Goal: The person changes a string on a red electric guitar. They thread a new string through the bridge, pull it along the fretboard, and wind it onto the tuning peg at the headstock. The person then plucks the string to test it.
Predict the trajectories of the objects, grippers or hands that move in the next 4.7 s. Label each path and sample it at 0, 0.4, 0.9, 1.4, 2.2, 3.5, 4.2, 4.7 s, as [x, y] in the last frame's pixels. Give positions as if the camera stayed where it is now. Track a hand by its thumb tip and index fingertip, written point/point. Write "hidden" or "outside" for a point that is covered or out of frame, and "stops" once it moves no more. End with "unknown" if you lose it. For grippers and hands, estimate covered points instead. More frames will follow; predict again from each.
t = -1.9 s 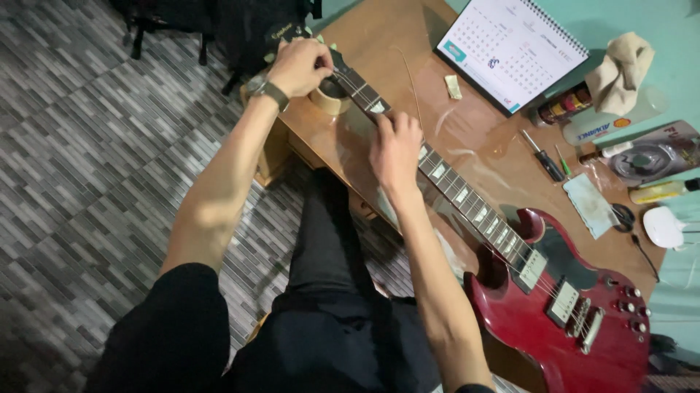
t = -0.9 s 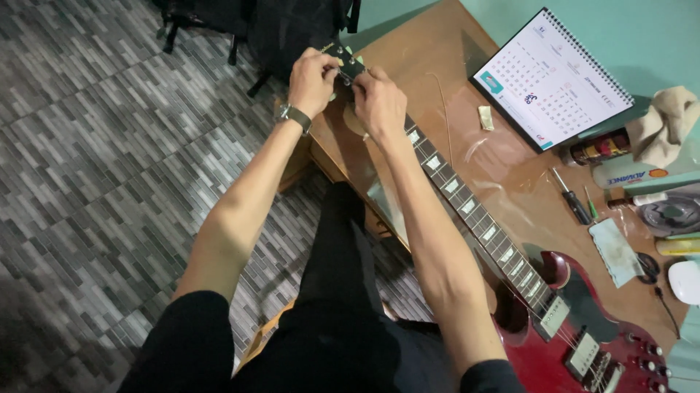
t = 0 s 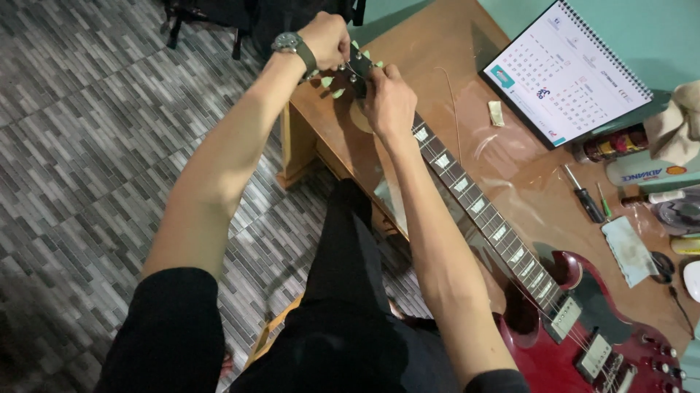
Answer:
thin metal guitar string: [358, 74] [358, 77] [360, 77] [362, 73] [367, 74] [434, 250] [439, 285] [451, 287]
left hand: [341, 53]/[343, 64] [335, 56]/[346, 60] [337, 66]/[340, 63] [334, 56]/[338, 56] [349, 36]/[355, 39] [435, 259]/[437, 244] [434, 284]/[431, 269] [437, 290]/[446, 275]
right hand: [372, 81]/[369, 82] [369, 83]/[367, 88] [377, 86]/[368, 86] [379, 81]/[370, 80] [379, 81]/[372, 81] [440, 248]/[438, 245] [437, 298]/[437, 300] [459, 300]/[454, 296]

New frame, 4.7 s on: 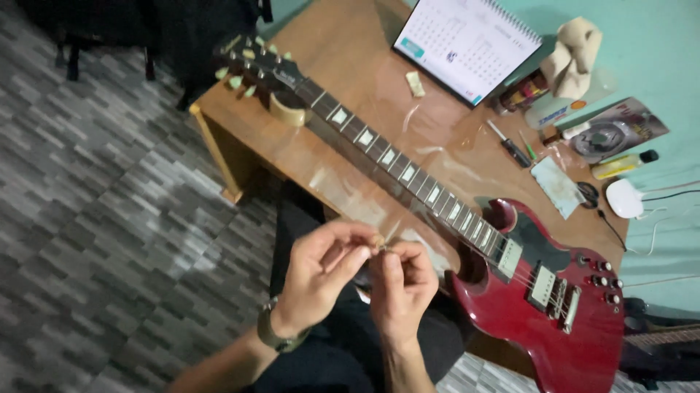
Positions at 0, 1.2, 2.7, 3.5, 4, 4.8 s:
thin metal guitar string: [382, 248] [394, 265] [402, 284] [408, 285] [407, 282] [428, 272]
left hand: [366, 252]/[372, 236] [389, 263]/[391, 263] [395, 275]/[402, 281] [401, 280]/[397, 280] [401, 285]/[402, 276] [387, 261]/[397, 246]
right hand: [393, 258]/[390, 256] [399, 271]/[397, 274] [409, 289]/[410, 290] [412, 293]/[414, 284] [409, 284]/[413, 286] [447, 272]/[447, 272]

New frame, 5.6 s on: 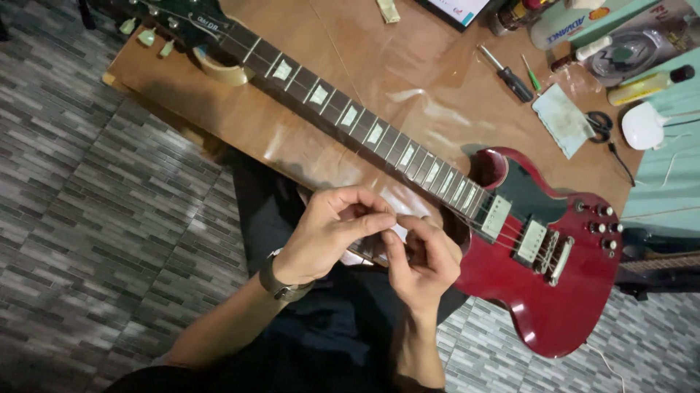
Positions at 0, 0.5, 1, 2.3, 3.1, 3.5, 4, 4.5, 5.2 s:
thin metal guitar string: [395, 219] [439, 145] [478, 64] [449, 120] [438, 150] [421, 161] [400, 162] [369, 156] [341, 145]
left hand: [395, 217]/[392, 211] [431, 140]/[428, 139] [474, 52]/[475, 47] [436, 109]/[424, 111] [436, 140]/[441, 137] [413, 145]/[414, 149] [388, 153]/[383, 153] [363, 157]/[359, 126] [342, 151]/[336, 138]
right hand: [385, 227]/[396, 219] [438, 151]/[436, 164] [483, 74]/[480, 84] [454, 131]/[453, 143] [435, 166]/[426, 172] [423, 175]/[423, 170] [407, 165]/[417, 157] [367, 160]/[373, 154] [341, 160]/[343, 163]

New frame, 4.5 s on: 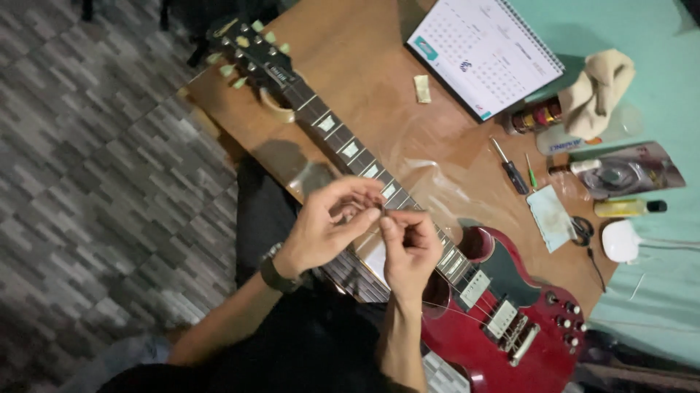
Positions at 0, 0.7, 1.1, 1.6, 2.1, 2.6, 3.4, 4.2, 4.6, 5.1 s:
thin metal guitar string: [384, 212] [363, 197] [355, 206] [399, 209] [398, 209] [408, 210] [414, 233] [418, 227] [431, 221] [421, 225]
left hand: [380, 213]/[382, 188] [362, 201]/[360, 190] [358, 213]/[356, 204] [398, 216]/[387, 193] [392, 210]/[387, 181] [407, 212]/[407, 213] [406, 234]/[417, 196] [409, 216]/[411, 207] [426, 222]/[428, 213] [418, 216]/[427, 214]
right hand: [380, 213]/[387, 210] [360, 209]/[361, 211] [360, 207]/[359, 210] [412, 205]/[408, 207] [398, 220]/[394, 215] [399, 221]/[396, 231] [414, 236]/[415, 237] [428, 235]/[425, 235] [432, 232]/[431, 218] [421, 241]/[414, 227]

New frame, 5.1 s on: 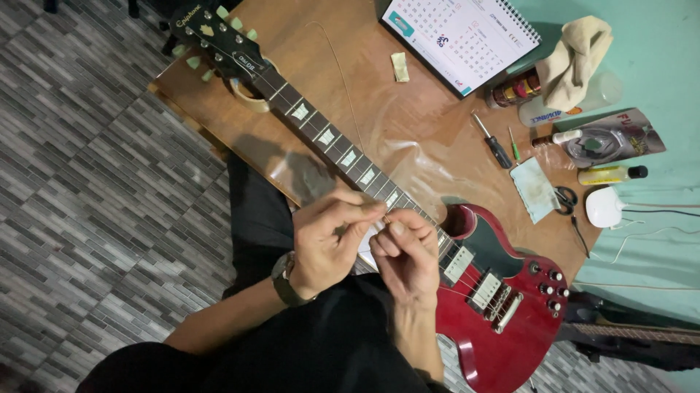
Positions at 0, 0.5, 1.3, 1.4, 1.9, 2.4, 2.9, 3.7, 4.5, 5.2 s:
thin metal guitar string: [386, 214] [388, 213] [394, 215] [393, 218] [384, 216] [386, 218] [392, 222] [389, 224] [414, 229] [408, 235]
left hand: [378, 208]/[386, 205] [380, 212]/[387, 212] [386, 209]/[387, 208] [385, 210]/[386, 209] [376, 208]/[376, 212] [377, 201]/[379, 206] [376, 203]/[378, 204] [376, 220]/[376, 223] [408, 228]/[411, 225] [401, 225]/[399, 237]
right hand: [391, 228]/[383, 215] [380, 216]/[383, 210] [411, 230]/[397, 220] [406, 230]/[397, 215] [389, 228]/[390, 237] [397, 230]/[396, 220] [399, 225]/[409, 227] [401, 237]/[392, 223] [423, 233]/[428, 227] [420, 237]/[417, 229]

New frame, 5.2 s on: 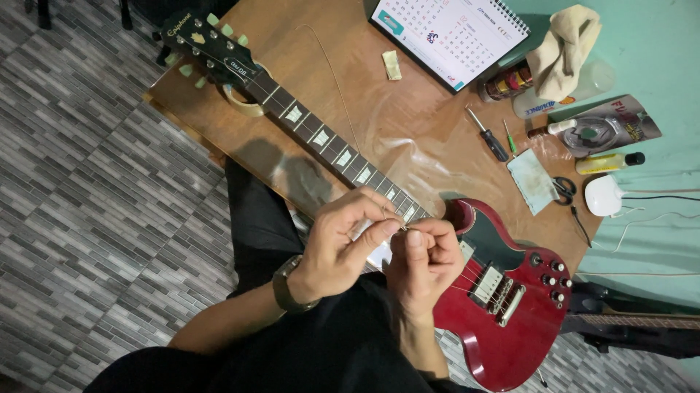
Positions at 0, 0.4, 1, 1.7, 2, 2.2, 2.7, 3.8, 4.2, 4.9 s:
thin metal guitar string: [404, 228] [404, 225] [391, 235] [396, 226] [400, 234] [402, 233] [402, 238] [411, 239] [410, 246] [410, 250]
left hand: [395, 218]/[394, 231] [403, 229]/[407, 217] [387, 242]/[391, 228] [389, 234]/[392, 216] [391, 234]/[392, 230] [391, 229]/[384, 229] [391, 234]/[389, 230] [406, 244]/[408, 219] [401, 256]/[402, 240] [398, 259]/[395, 248]
right hand: [416, 230]/[413, 223] [415, 228]/[408, 221] [401, 239]/[395, 238] [393, 226]/[397, 223] [397, 232]/[395, 231] [397, 232]/[396, 230] [400, 235]/[400, 232] [416, 235]/[411, 234] [419, 242]/[415, 238] [420, 252]/[409, 251]

